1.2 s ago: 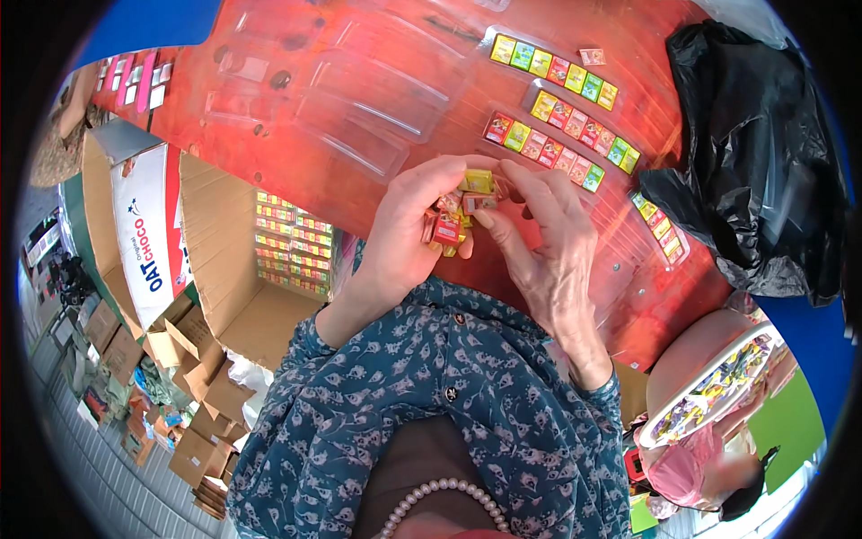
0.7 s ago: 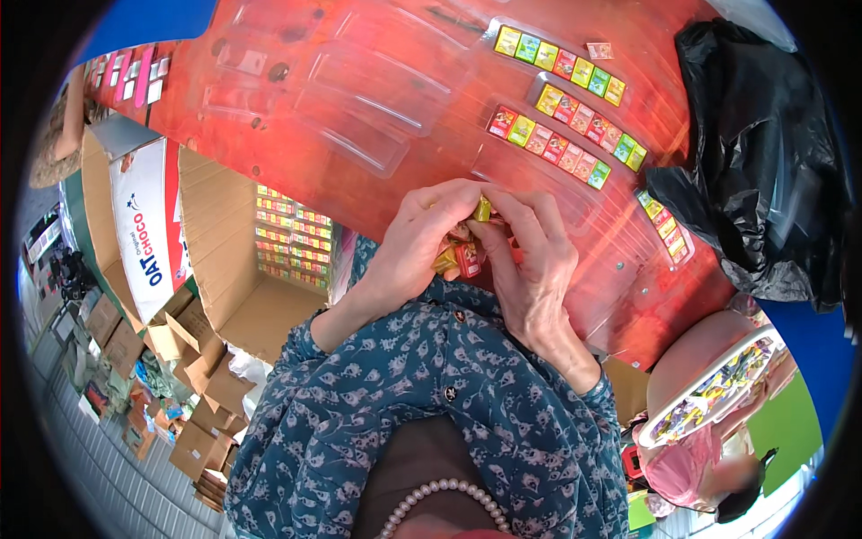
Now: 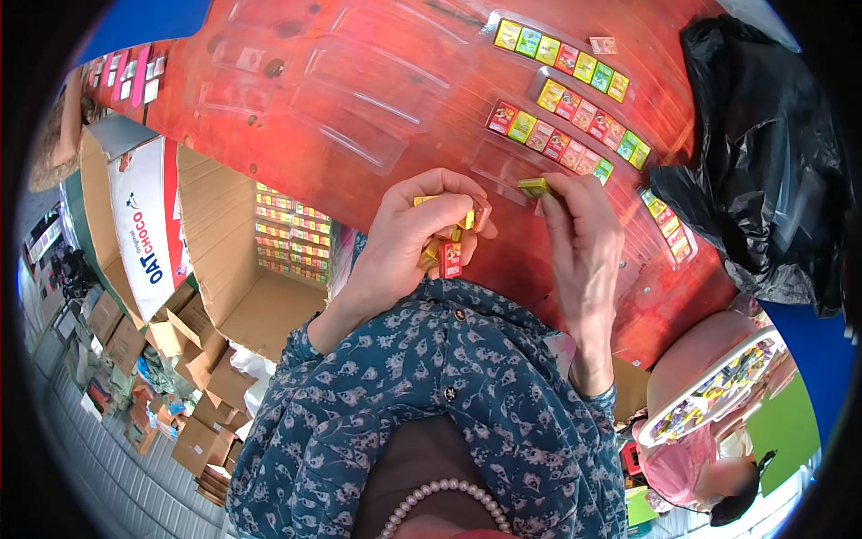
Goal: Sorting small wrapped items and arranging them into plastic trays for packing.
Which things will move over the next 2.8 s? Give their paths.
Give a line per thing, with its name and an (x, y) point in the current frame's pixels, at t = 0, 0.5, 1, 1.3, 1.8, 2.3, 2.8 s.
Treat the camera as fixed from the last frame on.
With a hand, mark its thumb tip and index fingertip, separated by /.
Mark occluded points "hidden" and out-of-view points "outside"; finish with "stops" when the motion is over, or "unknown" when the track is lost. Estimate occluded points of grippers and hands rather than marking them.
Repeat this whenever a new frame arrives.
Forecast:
bunch of small wrapped candies: (447, 234) (440, 211) (441, 205) (443, 204) stops
yellow wrapped candy: (533, 186) (517, 174) stops
red wrapped candy: (450, 260) (438, 230) (443, 217) (445, 215) (472, 203) (475, 197) (539, 193)
left hand: (461, 196)/(479, 198) (439, 167)/(479, 178) (433, 156)/(478, 162) (434, 155)/(480, 159) (440, 147)/(493, 161) (442, 156)/(494, 160) (435, 154)/(483, 163)
right hand: (549, 200)/(545, 183) (543, 204)/(535, 166) (564, 201)/(561, 181) (572, 212)/(567, 184) (544, 205)/(537, 177) (481, 221)/(496, 201) (560, 215)/(559, 200)

